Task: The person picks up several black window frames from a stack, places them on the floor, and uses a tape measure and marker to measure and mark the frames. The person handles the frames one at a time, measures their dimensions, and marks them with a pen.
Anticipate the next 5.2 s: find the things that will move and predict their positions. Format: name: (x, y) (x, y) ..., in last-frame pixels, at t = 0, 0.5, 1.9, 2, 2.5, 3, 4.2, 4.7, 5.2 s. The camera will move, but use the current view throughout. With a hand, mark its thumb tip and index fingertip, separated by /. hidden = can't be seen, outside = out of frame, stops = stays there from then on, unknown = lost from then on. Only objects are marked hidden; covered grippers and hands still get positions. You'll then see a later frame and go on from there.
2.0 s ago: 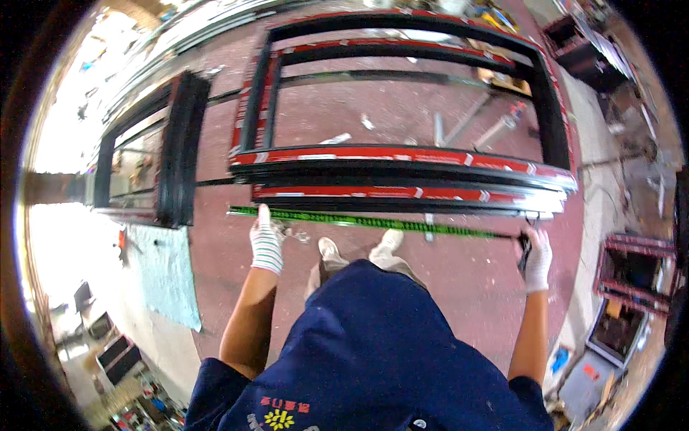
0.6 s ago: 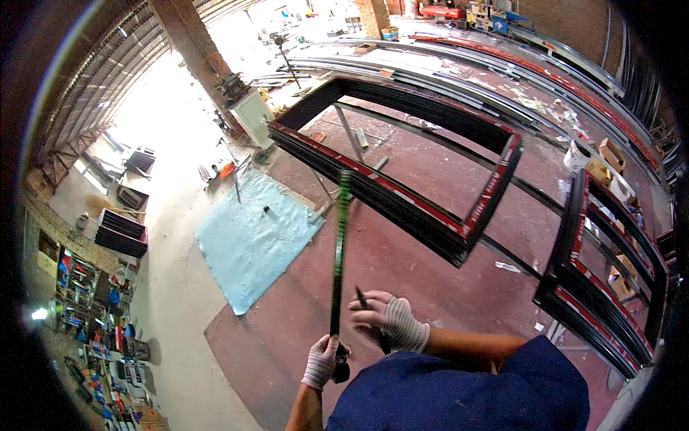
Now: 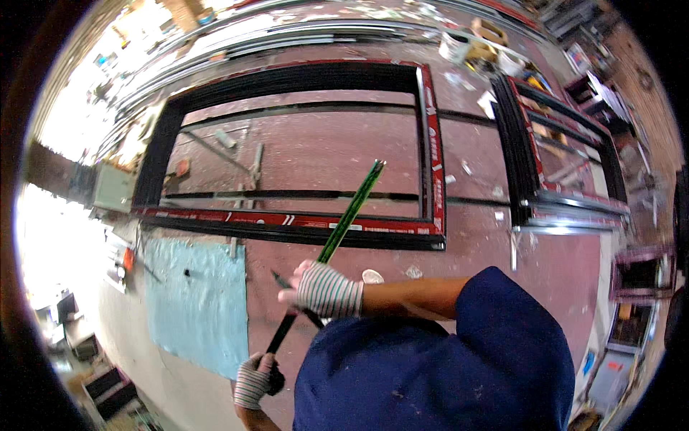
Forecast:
tape measure with green blade: (272, 376) (177, 273) (139, 225) (131, 225) (126, 220) (128, 220) (131, 219) (126, 215) (120, 220)
black marker pen: (298, 301) (306, 242) (222, 216) (200, 211) (176, 210) (172, 211) (178, 212) (182, 222) (178, 218)
left hand: (268, 355)/(273, 363) (192, 253)/(187, 260) (155, 217)/(154, 220) (144, 217)/(143, 220) (132, 212)/(132, 214) stops
right hand: (295, 301)/(292, 295) (290, 243)/(298, 233) (224, 209)/(219, 198) (203, 207)/(197, 195) (175, 211)/(176, 201) (173, 211)/(173, 203) (178, 212)/(179, 205) (180, 216)/(183, 215) (175, 213)/(178, 211)

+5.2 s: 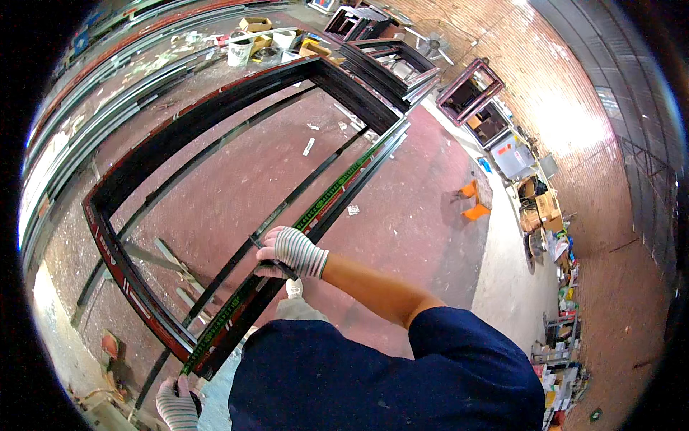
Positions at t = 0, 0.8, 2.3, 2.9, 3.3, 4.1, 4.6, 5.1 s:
tape measure with green blade: (192, 401) (199, 392) (247, 351) (247, 358) (247, 363) (246, 363) (245, 362) (296, 342)
black marker pen: (276, 264) (273, 264) (364, 183) (363, 185) (363, 186) (363, 186) (388, 172) (403, 165)
left hand: (181, 378)/(175, 383) (195, 381)/(187, 374) (224, 318)/(222, 336) (219, 324)/(216, 342) (219, 327)/(211, 349) (218, 325)/(210, 348) (228, 331)/(229, 346) (290, 314)/(296, 329)
right hand: (261, 270)/(267, 260) (260, 273)/(263, 263) (346, 193)/(344, 185) (344, 195)/(342, 189) (343, 195)/(341, 187) (346, 197)/(344, 191) (370, 161)/(365, 150) (391, 166)/(387, 147)

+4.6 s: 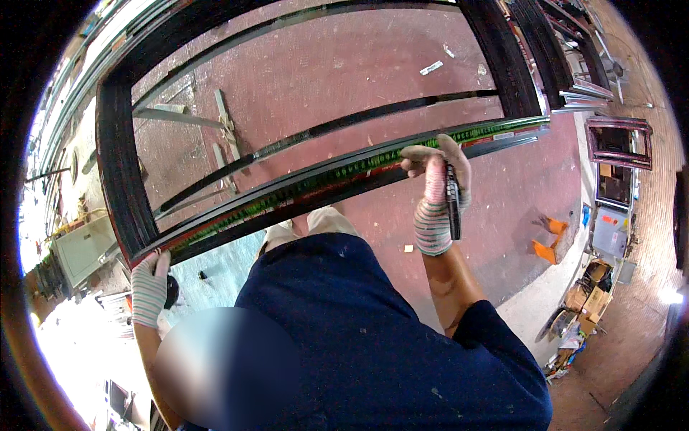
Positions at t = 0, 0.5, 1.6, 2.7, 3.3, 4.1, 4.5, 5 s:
tape measure with green blade: (168, 290) (201, 315) (452, 201) (480, 137) (478, 130) (489, 149) (483, 171) (449, 149)
black marker pen: (452, 199) (460, 240) (501, 170) (497, 149) (487, 142) (492, 173) (492, 186) (455, 169)
black window frame with red tape: (312, 97) (312, 97) (312, 97) (312, 97) (312, 97) (312, 97) (323, 53) (338, 64)
left hand: (166, 257)/(166, 265) (209, 287)/(214, 299) (122, 276)/(140, 269) (181, 217)/(211, 227) (171, 215)/(201, 239) (151, 182)/(183, 193) (254, 194)/(239, 152) (271, 199)/(241, 167)
right hand: (437, 160)/(442, 137) (436, 223)/(459, 179) (483, 171)/(482, 154) (474, 140)/(482, 126) (467, 134)/(477, 120) (471, 156)/(478, 143) (468, 170)/(477, 162) (441, 147)/(452, 141)

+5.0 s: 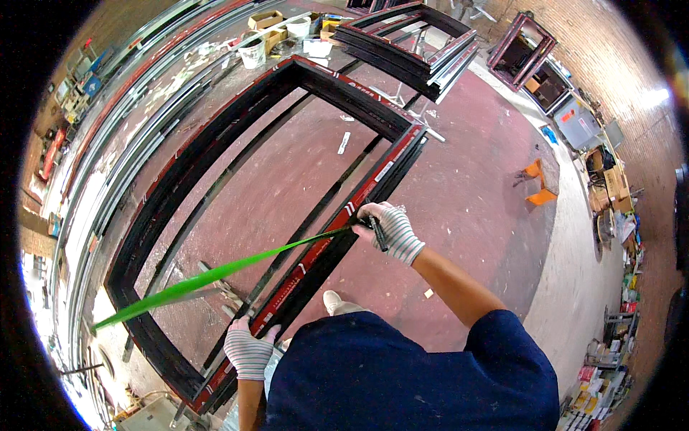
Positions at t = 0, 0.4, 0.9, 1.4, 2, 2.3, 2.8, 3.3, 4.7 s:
tape measure with green blade: (364, 224) (355, 222) (354, 218) (346, 271) (305, 359) (287, 384) (290, 380) (282, 371) (277, 349)
black marker pen: (378, 233) (370, 230) (364, 225) (357, 270) (361, 300) (396, 244) (388, 228) (380, 215) (325, 257)
black window frame with red tape: (264, 215) (257, 205) (249, 204) (239, 205) stops
left hand: (277, 329)/(247, 319) (272, 324)/(245, 316) (268, 321)/(241, 312) (294, 307)/(280, 288) (284, 329)/(299, 337) (293, 353)/(298, 362) (295, 350)/(298, 360) (286, 340)/(282, 349) (281, 335)/(275, 345)
right hand: (357, 228)/(362, 217) (351, 225)/(357, 215) (348, 222)/(353, 211) (335, 276)/(338, 269) (345, 296)/(337, 291) (379, 241)/(369, 240) (377, 226)/(377, 235) (373, 216)/(373, 221) (316, 278)/(314, 274)

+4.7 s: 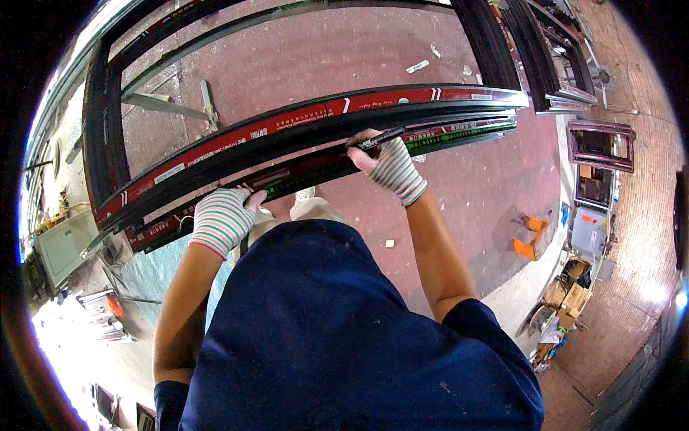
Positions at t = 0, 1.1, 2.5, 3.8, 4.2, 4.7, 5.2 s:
tape measure with green blade: (245, 207) (244, 205) (294, 214) (460, 154) (455, 148) (455, 144) (412, 205)
black marker pen: (378, 139) (376, 139) (332, 218) (471, 157) (461, 158) (456, 152) (409, 209)
left hand: (263, 193)/(244, 201) (261, 193)/(243, 201) (256, 185)/(285, 194) (160, 225)/(176, 228) (150, 224)/(167, 232) (147, 223)/(166, 233) (169, 241)/(172, 229)
right hand: (352, 153)/(350, 148) (349, 150)/(349, 146) (291, 248)/(309, 175) (466, 146)/(461, 136) (446, 151)/(460, 138) (443, 142)/(462, 131) (400, 203)/(414, 187)

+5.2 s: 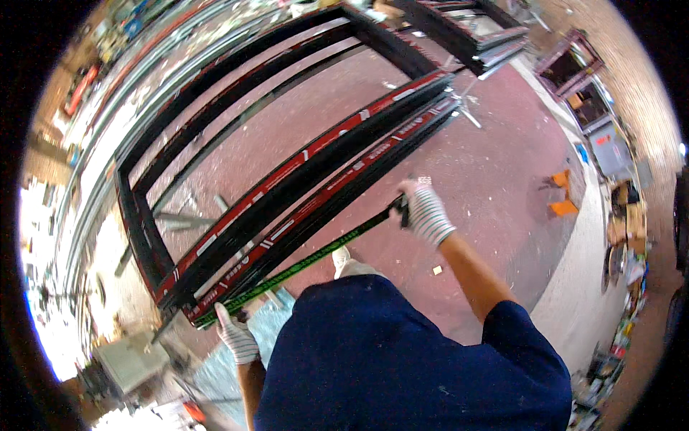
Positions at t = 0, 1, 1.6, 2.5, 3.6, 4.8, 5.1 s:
tape measure with green blade: (402, 207) (407, 310) (503, 317) (579, 251) (601, 183) (579, 192) (577, 193)
black marker pen: (406, 213) (427, 317) (523, 295) (594, 272) (609, 190) (581, 193) (579, 193)
left hand: (222, 305)/(224, 297) (394, 282)/(403, 290) (517, 298)/(505, 310) (581, 256)/(577, 254) (602, 179)/(598, 184) (580, 161)/(576, 161) (584, 162)/(580, 162)
right hand: (396, 212)/(400, 194) (413, 321)/(419, 305) (517, 294)/(518, 294) (596, 268)/(590, 262) (608, 187)/(604, 184) (579, 189)/(580, 195) (576, 189)/(578, 193)

